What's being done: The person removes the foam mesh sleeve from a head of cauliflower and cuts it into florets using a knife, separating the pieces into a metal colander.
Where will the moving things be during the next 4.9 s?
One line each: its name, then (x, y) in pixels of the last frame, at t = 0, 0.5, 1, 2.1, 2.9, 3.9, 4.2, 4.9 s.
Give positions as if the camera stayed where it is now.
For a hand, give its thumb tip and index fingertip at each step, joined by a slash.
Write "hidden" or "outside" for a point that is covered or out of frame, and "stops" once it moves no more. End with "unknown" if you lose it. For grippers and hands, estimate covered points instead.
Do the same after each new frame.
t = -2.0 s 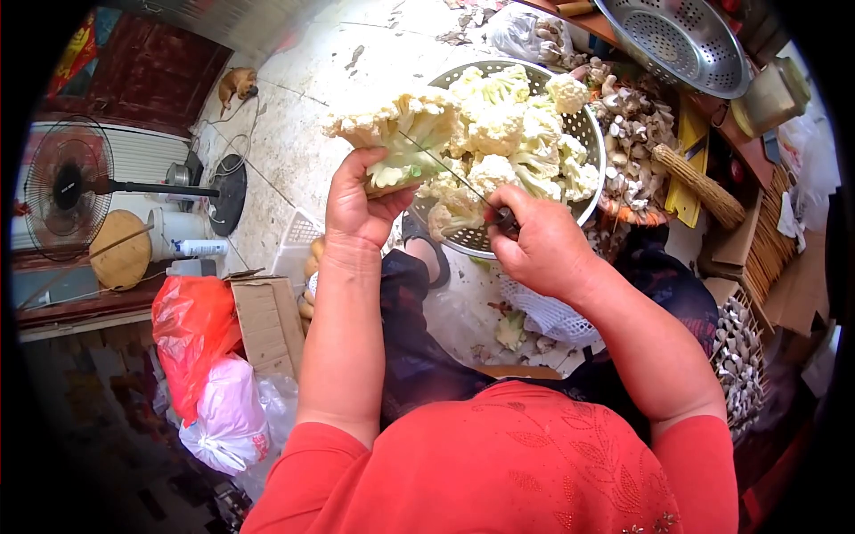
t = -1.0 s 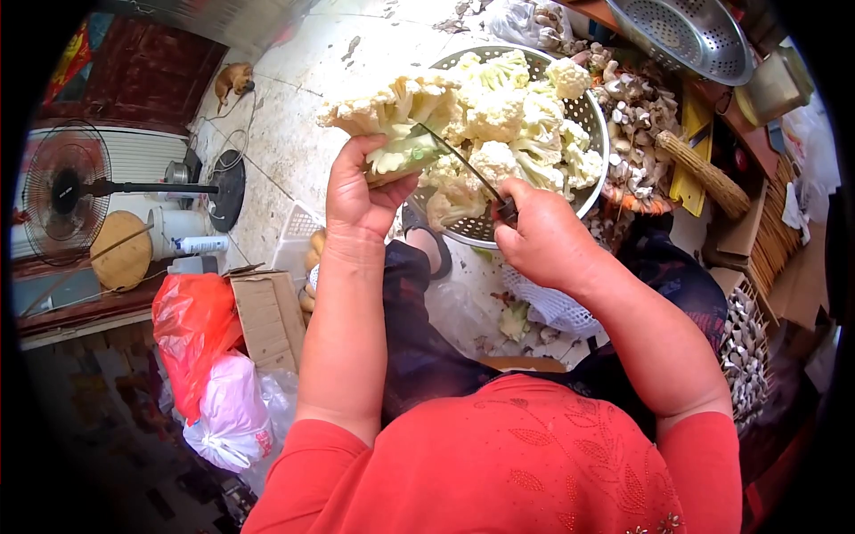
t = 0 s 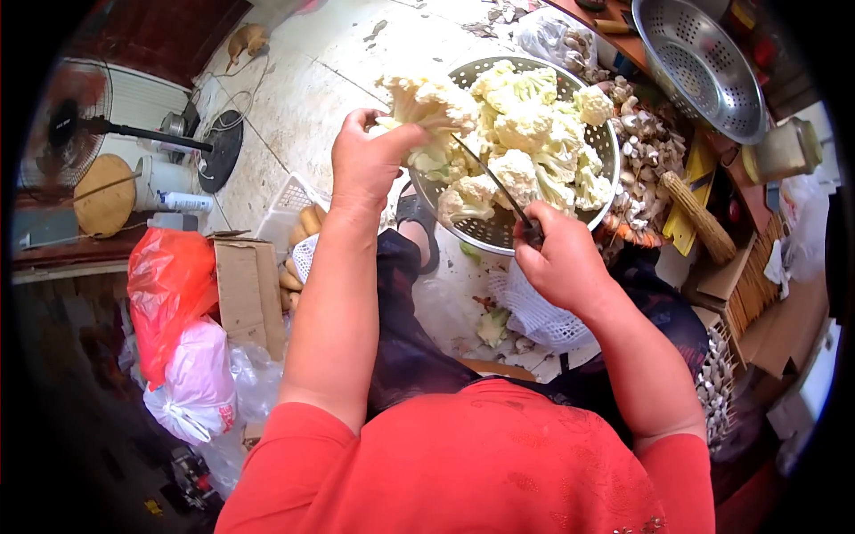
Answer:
curved dark knife: (502, 190) (495, 180) (489, 170) (482, 148) (476, 152) (489, 177) (492, 175) (488, 166)
cauliflower head with green stalk: (427, 133) (442, 136) (436, 149) (440, 135) (424, 135) (420, 135) (399, 133) (417, 137)
large cauliflower branch: (438, 101) (461, 105) (451, 120) (463, 110) (449, 106) (482, 123) stops
left hand: (425, 132)/(390, 116) (444, 146)/(419, 128) (449, 159)/(428, 136) (457, 155)/(423, 131) (433, 146)/(414, 125) (425, 152)/(399, 122) (393, 149)/(369, 122) (397, 139)/(392, 107)
right hand: (523, 241)/(524, 229) (510, 222)/(517, 207) (508, 216)/(510, 196) (503, 201)/(499, 196) (494, 205)/(495, 197) (504, 229)/(502, 220) (507, 229)/(505, 221) (505, 222)/(503, 205)

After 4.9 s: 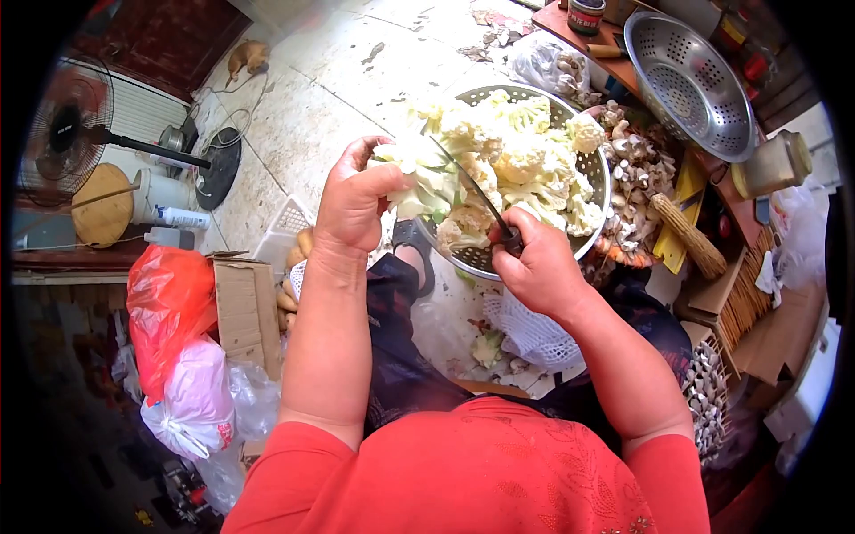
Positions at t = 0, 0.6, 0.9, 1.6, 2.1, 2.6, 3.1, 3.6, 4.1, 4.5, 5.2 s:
curved dark knife: (484, 199) (484, 197) (482, 194) (487, 197) (491, 189) (496, 191) (505, 201) (516, 216) (549, 209) (565, 202) (596, 195)
cauliflower head with green stalk: (417, 171) (429, 187) (424, 185) (420, 185) (430, 187) (429, 186) (398, 179) (342, 222) (503, 332) (519, 367) (519, 367)
left hand: (398, 173)/(393, 141) (424, 194)/(421, 157) (419, 189)/(414, 152) (418, 191)/(412, 153) (433, 204)/(426, 166) (424, 206)/(421, 171) (390, 202)/(383, 167) (339, 242)/(321, 207) (491, 357)/(489, 319) (434, 195)/(418, 203) (453, 239)/(455, 218)
right hand: (500, 252)/(498, 236) (498, 245)/(496, 235) (497, 245)/(496, 236) (499, 245)/(498, 237) (503, 235)/(502, 235) (516, 245)/(513, 242) (518, 260)/(516, 251) (527, 272)/(526, 261) (553, 270)/(555, 259) (566, 265)/(568, 254) (589, 264)/(591, 256)

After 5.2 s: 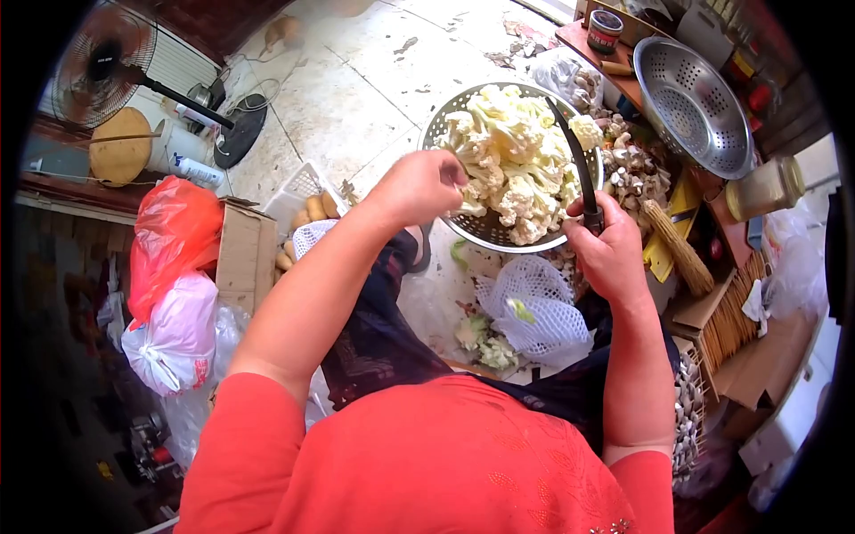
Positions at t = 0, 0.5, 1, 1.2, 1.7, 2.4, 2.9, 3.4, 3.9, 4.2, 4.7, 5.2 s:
curved dark knife: (580, 164) (598, 160) (637, 174) (612, 172) (600, 172) (580, 171) (582, 166) (586, 164) (613, 165) (601, 169) (599, 161) (598, 173)
small green cauliflower scrap: (521, 311) (526, 355) stops
small cauliflower floret: hidden hidden hidden hidden hidden hidden (499, 86) (495, 66) (549, 107) hidden hidden hidden
left hand: (453, 193)/(457, 178) (455, 138)/(458, 130) (487, 236)/(506, 214) (506, 231)/(533, 193) (487, 183)/(510, 153) (491, 144)/(510, 111) (486, 98)/(496, 67) (496, 73)/(483, 57) (555, 123)/(550, 101) (517, 153)/(535, 129) (558, 129)/(560, 102) (516, 210)/(510, 173)
right hand: (570, 224)/(572, 219) (586, 214)/(589, 208) (620, 220)/(624, 216) (605, 222)/(608, 215) (594, 219)/(599, 209) (580, 213)/(583, 204) (583, 208)/(586, 199) (586, 205)/(589, 196) (605, 207)/(611, 196) (595, 212)/(600, 202) (596, 207)/(600, 197) (591, 215)/(594, 205)

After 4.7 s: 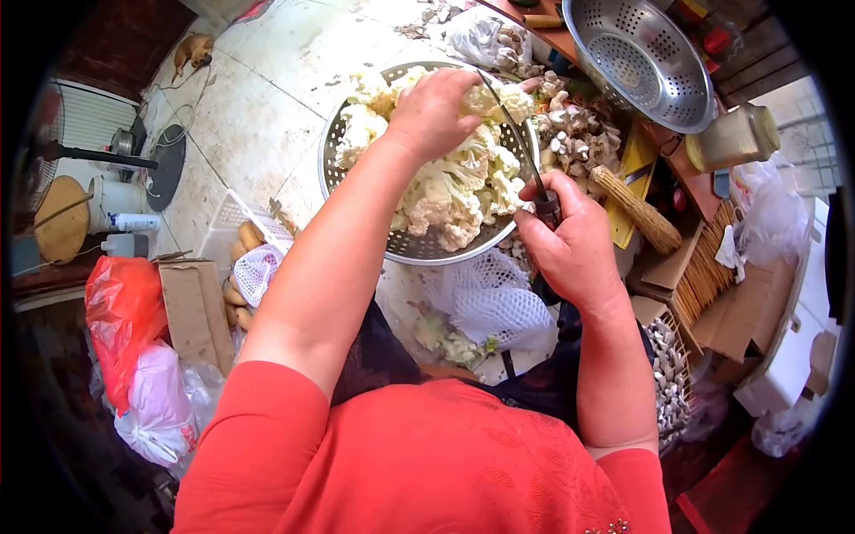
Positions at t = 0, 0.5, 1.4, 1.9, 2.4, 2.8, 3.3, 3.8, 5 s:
curved dark knife: (526, 155) (525, 173) (466, 208) (462, 189) (443, 188) (443, 187) (444, 190) (463, 195) (443, 194)
cauliflower floret: (432, 200) (441, 201) (377, 135) (363, 140) (368, 131) (373, 140) (378, 146) (382, 123) (373, 131)
left hand: (474, 113)/(472, 78) (435, 223)/(422, 179) (363, 120)/(379, 112) (363, 130)/(361, 101) (357, 118)/(365, 104) (370, 125)/(379, 110) (379, 130)/(389, 124) (341, 111)/(374, 103) (360, 119)/(378, 112)
right hand: (528, 216)/(532, 201) (522, 229)/(526, 214) (476, 257)/(480, 240) (463, 237)/(470, 223) (455, 249)/(461, 234) (455, 249)/(460, 235) (461, 247)/(464, 230) (455, 262)/(456, 253) (461, 253)/(461, 239)

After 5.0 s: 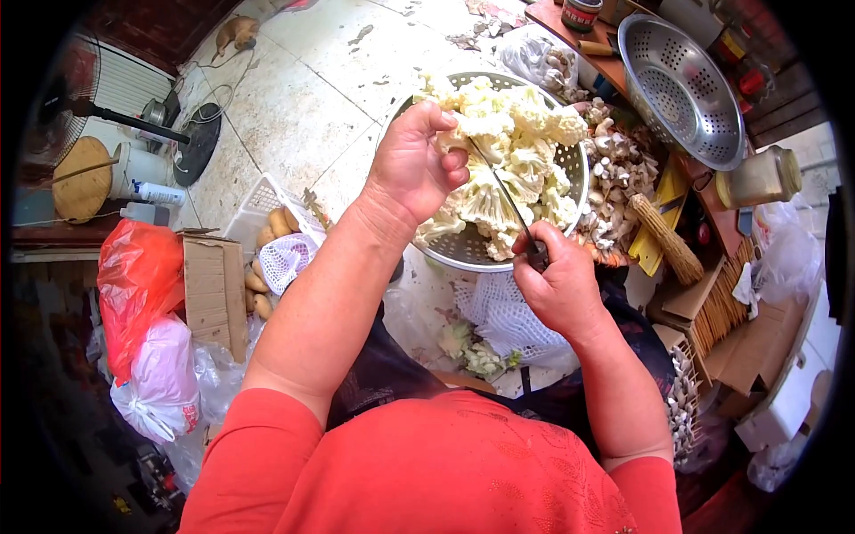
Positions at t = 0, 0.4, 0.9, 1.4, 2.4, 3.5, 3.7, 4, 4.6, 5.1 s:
curved dark knife: (510, 202) (507, 202) (525, 200) (525, 194) (518, 194) (582, 187) (604, 183) (620, 173) (606, 172) (537, 198)
cauliflower floret: (461, 129) (451, 137) (450, 129) (473, 127) (491, 163) hidden hidden hidden hidden hidden
cauliflower floret: hidden hidden hidden hidden hidden (538, 159) (542, 148) (540, 134) (556, 179) (470, 111)
left hand: (448, 115)/(463, 112) (448, 128)/(449, 115) (451, 109)/(451, 101) (469, 121)/(465, 113) (482, 148)/(479, 147) (525, 167)/(535, 153) (522, 143)/(534, 123) (529, 145)/(527, 126) (533, 150)/(555, 163) (446, 90)/(472, 100)
right hand: (521, 261)/(523, 247) (521, 260)/(522, 247) (531, 257)/(532, 245) (522, 256)/(523, 244) (519, 252)/(518, 242) (561, 242)/(563, 235) (577, 236)/(579, 231) (580, 214)/(585, 202) (574, 194)/(574, 187) (533, 258)/(539, 244)

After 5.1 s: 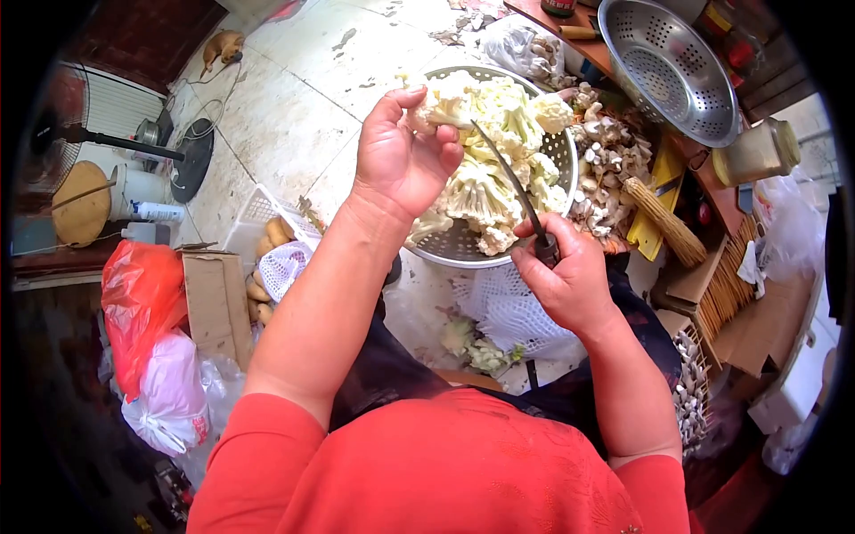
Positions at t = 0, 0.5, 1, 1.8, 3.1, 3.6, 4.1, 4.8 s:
curved dark knife: (518, 190) (514, 192) (514, 200) (499, 206) (498, 196) (503, 200) (503, 206) (510, 193)
cauliflower floret: (441, 107) (450, 130) (455, 142) (443, 150) (447, 131) (453, 135) (449, 144) (430, 137)
left hand: (414, 88)/(442, 95) (444, 110)/(450, 109) (445, 124)/(466, 118) (457, 153)/(424, 129) (407, 132)/(453, 117) (420, 142)/(453, 113) (433, 162)/(436, 117) (419, 134)/(433, 117)

